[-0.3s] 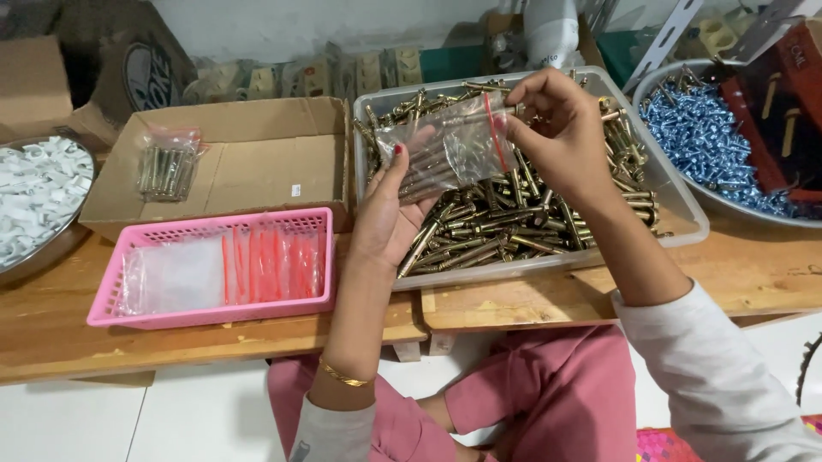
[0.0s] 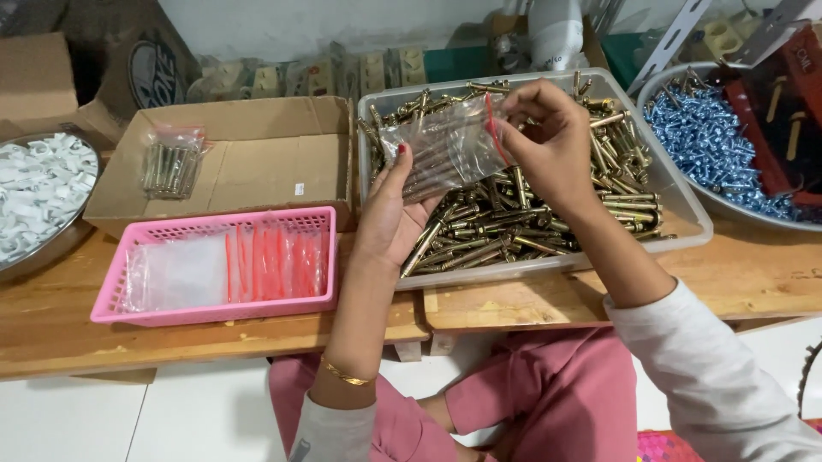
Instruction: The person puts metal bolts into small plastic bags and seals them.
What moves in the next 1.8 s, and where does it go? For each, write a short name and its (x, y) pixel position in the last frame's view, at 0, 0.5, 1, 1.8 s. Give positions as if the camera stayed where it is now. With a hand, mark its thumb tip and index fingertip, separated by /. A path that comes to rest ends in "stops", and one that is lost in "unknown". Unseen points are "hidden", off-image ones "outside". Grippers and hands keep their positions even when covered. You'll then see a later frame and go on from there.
left hand: (408, 153)/(427, 146) (394, 140)/(421, 141) (397, 135)/(422, 133) (415, 155)/(424, 142)
right hand: (490, 129)/(504, 110) (478, 149)/(457, 121) (505, 124)/(480, 118) (537, 126)/(510, 123)

